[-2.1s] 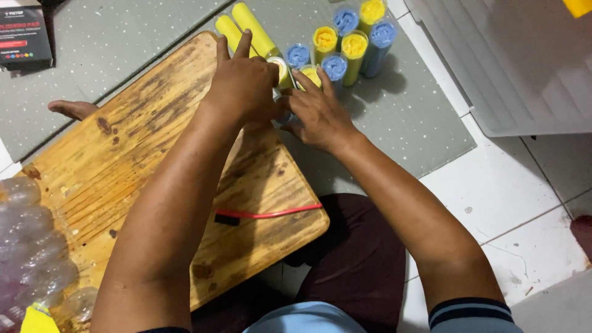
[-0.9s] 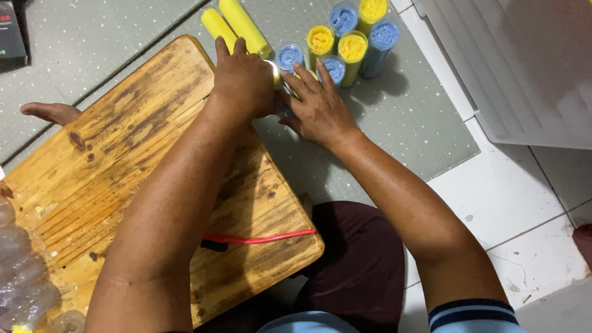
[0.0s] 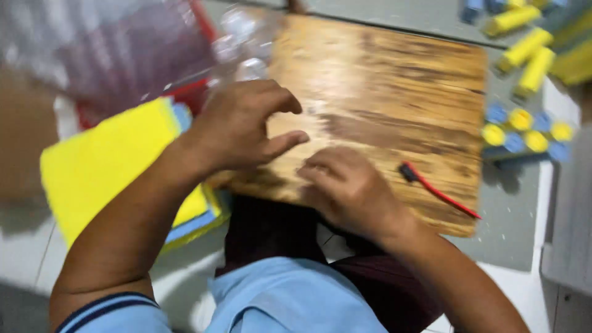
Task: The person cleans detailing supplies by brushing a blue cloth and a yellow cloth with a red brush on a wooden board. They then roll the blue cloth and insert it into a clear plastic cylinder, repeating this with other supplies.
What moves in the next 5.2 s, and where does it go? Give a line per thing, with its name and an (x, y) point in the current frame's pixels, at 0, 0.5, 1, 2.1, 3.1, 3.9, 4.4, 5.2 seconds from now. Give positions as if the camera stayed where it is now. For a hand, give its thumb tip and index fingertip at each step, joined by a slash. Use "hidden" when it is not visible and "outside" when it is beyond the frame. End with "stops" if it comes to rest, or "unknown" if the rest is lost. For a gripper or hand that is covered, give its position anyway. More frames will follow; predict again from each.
yellow microfiber cloth: (116, 166) (106, 125) (89, 95) (412, 248) (418, 125) (414, 134) (446, 130) (456, 132)
red brush with black bristles: (438, 192) (438, 192) (438, 192) (438, 192) (438, 192) (563, 226) (456, 220) (472, 228)
left hand: (299, 138)/(292, 115) (133, 170)/(124, 166) (147, 166)/(142, 140) (282, 165)/(301, 167) (402, 6)/outside (542, 85)/(536, 76) (570, 88)/(565, 78) (588, 72)/(585, 58)
right hand: (311, 187)/(305, 170) (176, 173)/(171, 171) (161, 130)/(161, 130) (513, 308)/(508, 278) (559, 51)/(560, 47) (578, 257)/(583, 255) (496, 237)/(504, 231) (502, 248)/(511, 240)

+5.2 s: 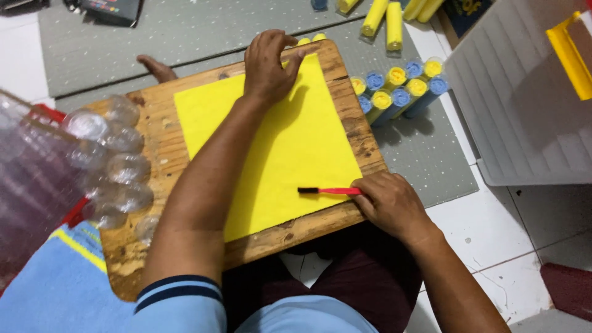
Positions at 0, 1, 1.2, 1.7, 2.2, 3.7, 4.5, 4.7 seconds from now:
yellow microfiber cloth: (268, 146) (221, 179) stops
red brush with black bristles: (342, 191) (227, 232) (223, 231) (357, 197) (227, 227) (375, 175) (364, 172) (318, 169)
left hand: (299, 55)/(291, 48) (213, 265)/(206, 244) (217, 262)/(206, 239) (219, 258)/(206, 239) (226, 260)/(208, 236) (206, 237)/(199, 222) (207, 238)/(202, 215) (203, 238)/(200, 213)
right hand: (356, 196)/(356, 186) (240, 255)/(216, 243) (233, 253)/(215, 244) (363, 231)/(348, 208) (253, 247)/(226, 237) (374, 208)/(365, 185) (369, 203)/(352, 182) (328, 205)/(312, 185)

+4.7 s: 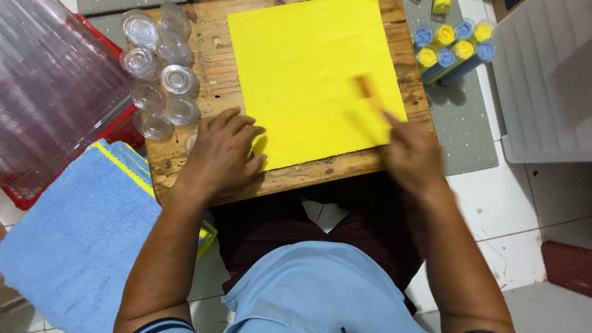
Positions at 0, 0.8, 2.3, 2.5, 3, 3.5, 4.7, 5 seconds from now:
red brush with black bristles: (378, 106) (429, 99) (334, 99) (409, 94) (273, 99) (422, 79) (280, 85) (343, 70)
left hand: (263, 155)/(258, 132) (262, 152)/(253, 127) (257, 135)/(254, 113) (258, 136)/(255, 109) (258, 127)/(254, 111) (261, 126)/(255, 95) (265, 111)/(255, 83) (264, 109)/(255, 83)
right hand: (392, 137)/(381, 114) (432, 127)/(426, 106) (356, 122)/(338, 106) (423, 118)/(414, 99) (298, 120)/(279, 104) (426, 106)/(420, 88) (304, 106)/(292, 96) (360, 94)/(346, 76)

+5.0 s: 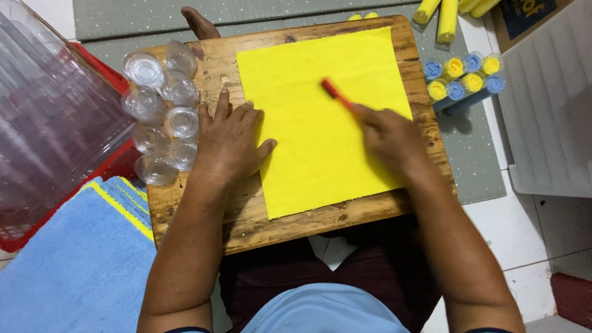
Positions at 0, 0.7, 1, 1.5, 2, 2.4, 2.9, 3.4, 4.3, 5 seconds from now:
red brush with black bristles: (347, 104) (283, 108) (392, 92) (275, 104) (415, 91) (283, 102) (405, 72) (330, 87) (332, 76) (429, 89)
left hand: (268, 142)/(259, 115) (269, 145)/(257, 113) (269, 142)/(257, 108) (269, 135)/(260, 104) (269, 136)/(258, 101) (267, 130)/(260, 100) (266, 128)/(256, 91) (267, 124)/(257, 92) (267, 127)/(255, 85) (273, 126)/(266, 90)
right hand: (365, 128)/(350, 109) (308, 127)/(291, 111) (400, 114)/(390, 94) (296, 122)/(281, 107) (422, 113)/(416, 90) (306, 119)/(286, 102) (407, 99)/(402, 77) (346, 112)/(327, 93) (347, 98)/(330, 83) (431, 114)/(433, 92)

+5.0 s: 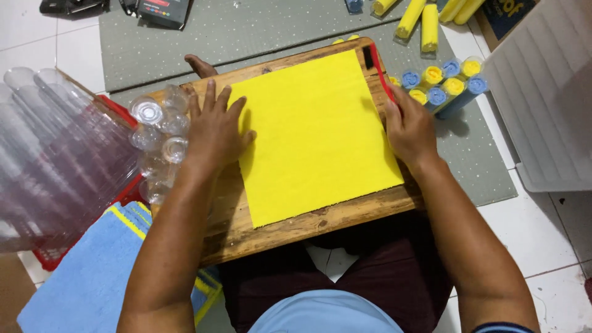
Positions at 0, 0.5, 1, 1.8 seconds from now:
red brush with black bristles: (384, 81) (399, 128) (391, 143) (379, 184)
left hand: (253, 133)/(243, 103) (289, 224)/(282, 200) (285, 220)/(277, 212) (277, 219)/(273, 210)
right hand: (389, 103)/(389, 84) (399, 146)/(403, 136) (387, 153)/(392, 152) (391, 191)/(390, 186)

